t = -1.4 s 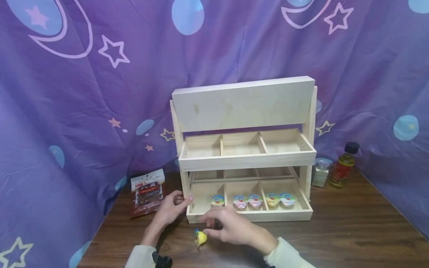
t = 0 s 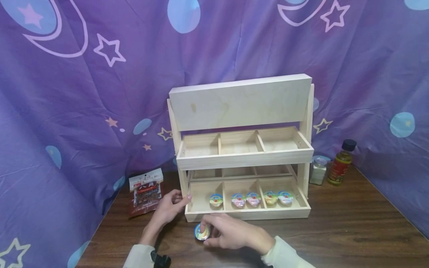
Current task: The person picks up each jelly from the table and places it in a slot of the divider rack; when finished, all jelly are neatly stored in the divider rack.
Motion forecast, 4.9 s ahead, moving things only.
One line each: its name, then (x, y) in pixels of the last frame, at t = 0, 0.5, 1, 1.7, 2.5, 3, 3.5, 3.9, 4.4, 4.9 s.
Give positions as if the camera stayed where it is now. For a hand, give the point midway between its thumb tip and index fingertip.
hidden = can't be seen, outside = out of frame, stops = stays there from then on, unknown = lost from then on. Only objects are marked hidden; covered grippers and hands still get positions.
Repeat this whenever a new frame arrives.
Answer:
yellow jelly cup: (202, 232) (202, 234) (203, 236) (202, 231) (206, 198) (204, 198) (204, 200) stops
right hand: (210, 235) (210, 233) (208, 236) (206, 230) (209, 199) stops

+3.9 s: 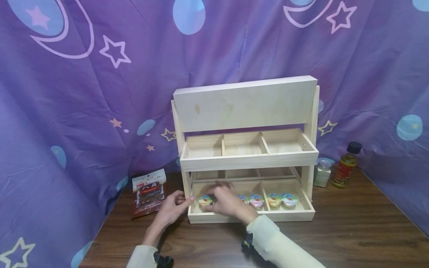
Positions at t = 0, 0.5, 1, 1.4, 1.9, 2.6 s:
right hand: (208, 200) (209, 201) (209, 201) (210, 201) (211, 201) (239, 184)

